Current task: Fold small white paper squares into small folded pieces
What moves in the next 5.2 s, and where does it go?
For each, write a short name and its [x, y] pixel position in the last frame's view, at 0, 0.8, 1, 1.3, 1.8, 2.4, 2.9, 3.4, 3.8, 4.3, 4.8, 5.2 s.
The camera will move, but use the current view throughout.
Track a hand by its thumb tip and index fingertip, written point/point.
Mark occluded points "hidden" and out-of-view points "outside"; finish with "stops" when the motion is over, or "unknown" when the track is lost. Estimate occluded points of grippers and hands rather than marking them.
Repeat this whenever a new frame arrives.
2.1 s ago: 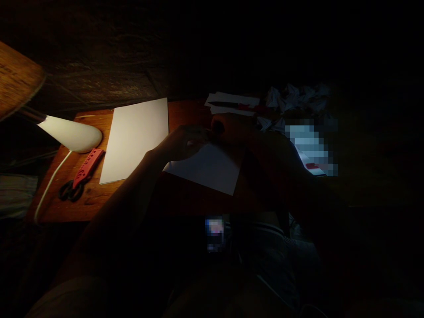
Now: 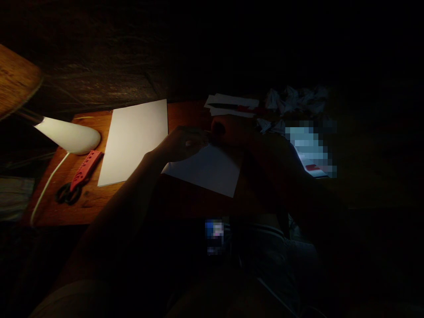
white rectangular paper sheet: [206, 168] [206, 168] [206, 168] [206, 168] [206, 168] [206, 168] [206, 168] [206, 168] [206, 168] [211, 167] [219, 164] [220, 164]
right hand: [203, 138]/[211, 135] [210, 138]/[209, 135] [209, 138]/[209, 135] [208, 139]/[210, 135] [211, 139]/[209, 135] [216, 132]/[212, 130] [219, 128]/[213, 126] [215, 143]/[212, 134] [216, 137]/[219, 138] [214, 135]/[216, 138] [220, 133]/[217, 132] [217, 132]/[217, 133]

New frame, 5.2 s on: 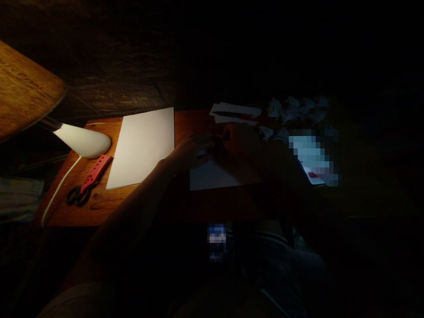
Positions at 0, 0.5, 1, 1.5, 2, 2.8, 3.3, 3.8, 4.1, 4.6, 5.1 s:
right hand: [221, 138]/[221, 140] [221, 140]/[221, 140] [219, 139]/[224, 141] [219, 139]/[220, 142] [222, 142]/[219, 143] [222, 140]/[220, 144] [224, 145]/[217, 147] [227, 144]/[220, 147] [227, 144]/[220, 147] [226, 144]/[220, 148] [231, 141]/[219, 144]

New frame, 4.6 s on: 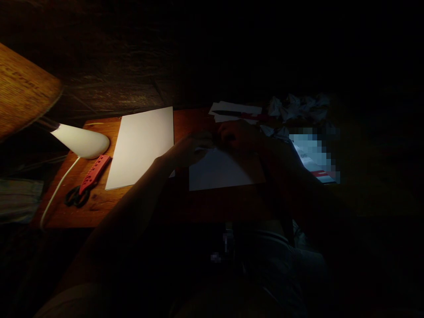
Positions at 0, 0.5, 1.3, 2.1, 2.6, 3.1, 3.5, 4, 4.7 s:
left hand: [204, 150]/[214, 151] [204, 151]/[215, 150] [206, 152]/[214, 151] [205, 152]/[209, 152] [204, 153]/[213, 143] [205, 152]/[206, 152] [205, 153]/[207, 152] [206, 153]/[215, 148] [205, 153]/[211, 148]
right hand: [226, 143]/[220, 148] [231, 141]/[219, 144] [221, 143]/[215, 145] [224, 151]/[220, 151] [224, 152]/[214, 147] [222, 145]/[216, 140] [223, 143]/[218, 140] [226, 144]/[220, 141] [230, 137]/[217, 138]

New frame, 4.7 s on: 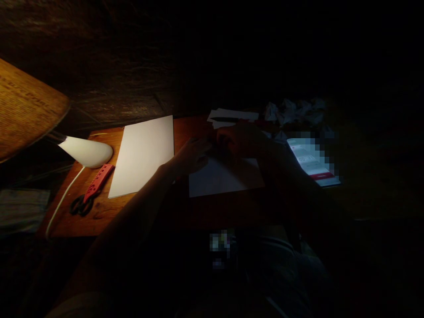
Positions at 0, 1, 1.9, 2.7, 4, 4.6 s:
left hand: [205, 159]/[211, 154] [205, 158]/[213, 151] [207, 157]/[211, 154] [212, 155]/[215, 157] [214, 159]/[219, 161] [211, 161]/[217, 163]
right hand: [229, 143]/[216, 144] [230, 148]/[220, 148] [223, 136]/[217, 136] [217, 146]/[211, 144] [222, 145]/[220, 148] [222, 145]/[219, 147]

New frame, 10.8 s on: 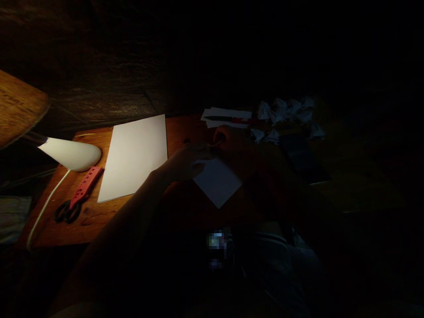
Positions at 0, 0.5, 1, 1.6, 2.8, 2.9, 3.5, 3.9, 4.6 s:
left hand: [202, 165]/[214, 161] [202, 164]/[209, 162] [198, 161]/[211, 160] [198, 162]/[208, 159] [201, 161]/[210, 162] [201, 161]/[209, 161] [205, 158]/[211, 157] [198, 154]/[209, 146] [202, 140]/[196, 149]
right hand: [215, 147]/[213, 143] [232, 149]/[236, 143] [247, 149]/[250, 147] [215, 145]/[215, 146] [218, 148]/[214, 146] [217, 149]/[214, 146] [214, 147]/[211, 144] [213, 149]/[208, 142] [201, 148]/[201, 145]

